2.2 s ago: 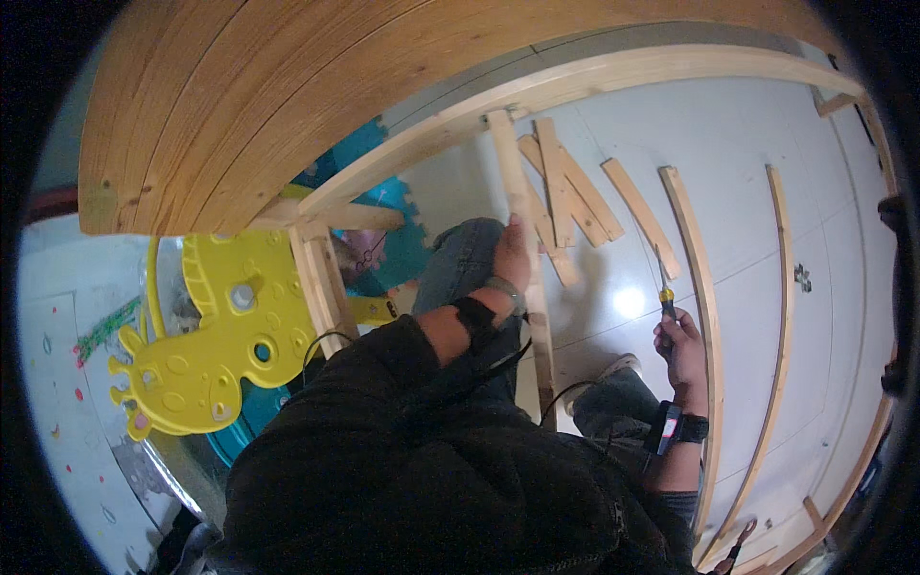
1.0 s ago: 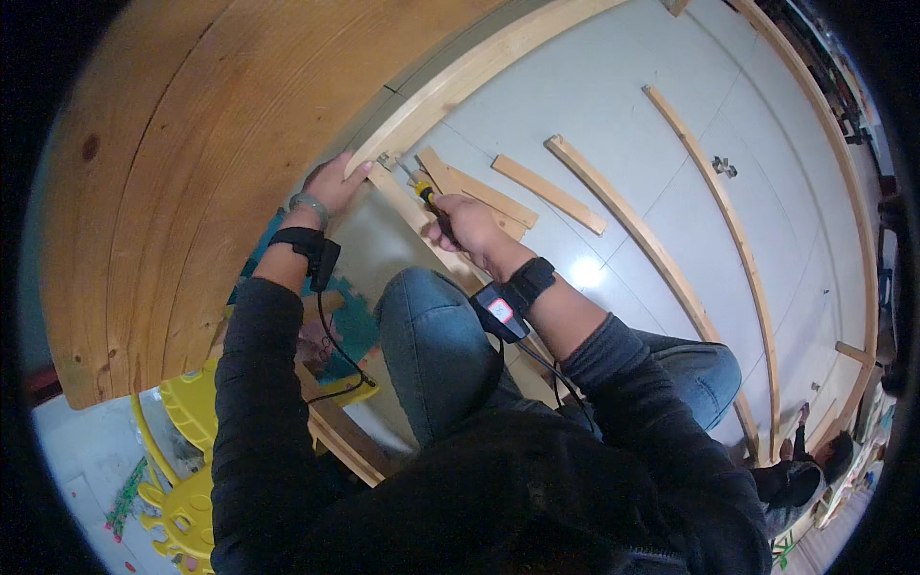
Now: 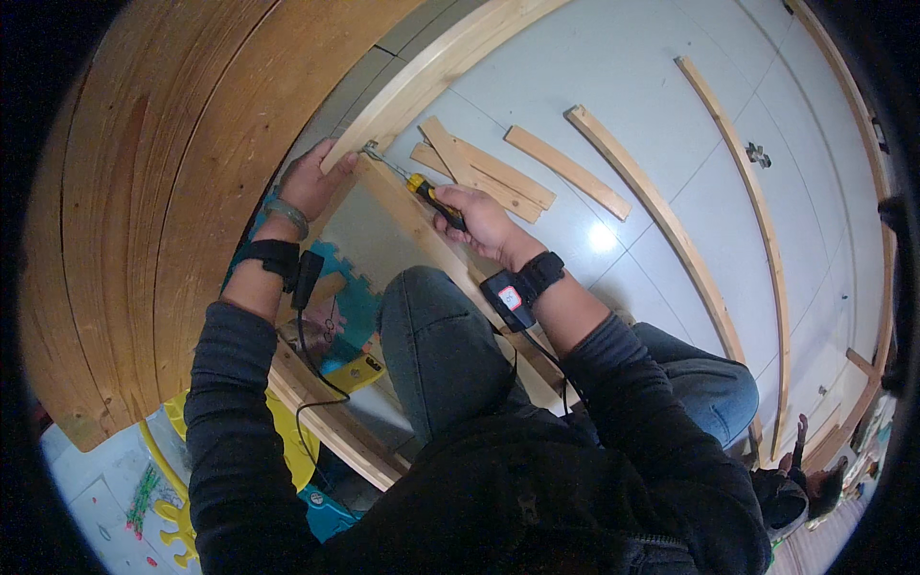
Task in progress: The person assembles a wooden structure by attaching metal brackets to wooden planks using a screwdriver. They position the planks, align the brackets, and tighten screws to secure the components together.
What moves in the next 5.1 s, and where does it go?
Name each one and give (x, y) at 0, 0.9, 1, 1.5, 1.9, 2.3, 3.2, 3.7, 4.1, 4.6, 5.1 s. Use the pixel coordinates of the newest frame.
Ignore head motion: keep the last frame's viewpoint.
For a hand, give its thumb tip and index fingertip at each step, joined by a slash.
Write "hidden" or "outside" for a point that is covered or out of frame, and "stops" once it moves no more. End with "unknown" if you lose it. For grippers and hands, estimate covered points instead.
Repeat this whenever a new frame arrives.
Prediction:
yellow and black screwdriver: (420, 185) (423, 181) (424, 179) (425, 179) (428, 177) (428, 176) (424, 171) (423, 171) (426, 162) (421, 176) (405, 177)
right hand: (441, 189)/(431, 201) (451, 180)/(426, 198) (453, 178)/(426, 197) (440, 188)/(439, 180) (443, 191)/(447, 174) (467, 180)/(434, 192) (469, 171)/(442, 180) (450, 186)/(453, 205) (452, 163)/(468, 159) (455, 182)/(443, 214) (420, 210)/(430, 193)

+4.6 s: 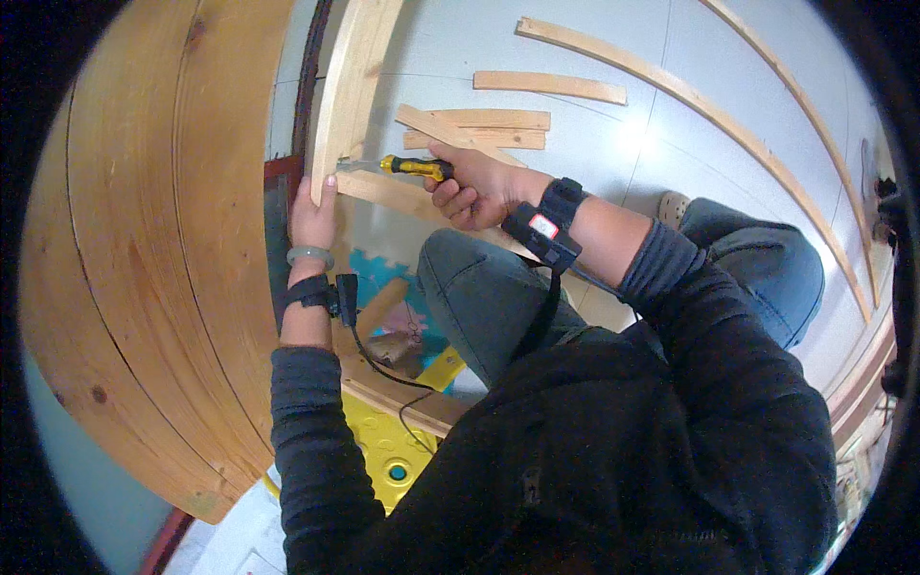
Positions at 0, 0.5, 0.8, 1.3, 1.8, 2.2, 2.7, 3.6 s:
right hand: (430, 152)/(431, 184) (409, 192)/(409, 173) (434, 164)/(451, 157) (418, 169)/(424, 184) (419, 163)/(427, 187) (413, 169)/(424, 174) (422, 161)/(421, 182) (427, 166)/(427, 198)

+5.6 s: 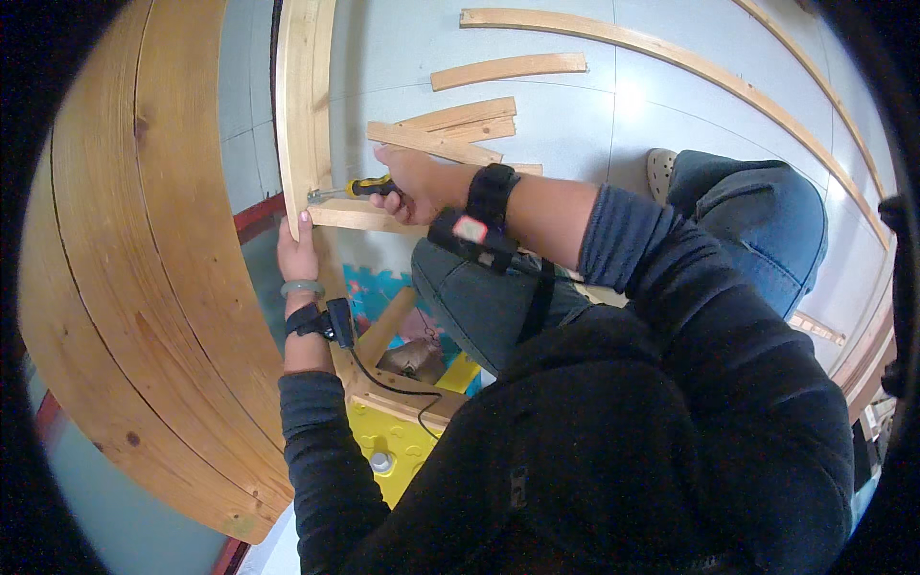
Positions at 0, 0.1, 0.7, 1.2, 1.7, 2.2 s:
right hand: (369, 159)/(373, 188) (369, 170)/(381, 190) (367, 146)/(372, 166) (404, 179)/(406, 170) (388, 167)/(383, 194) (378, 178)/(365, 168)

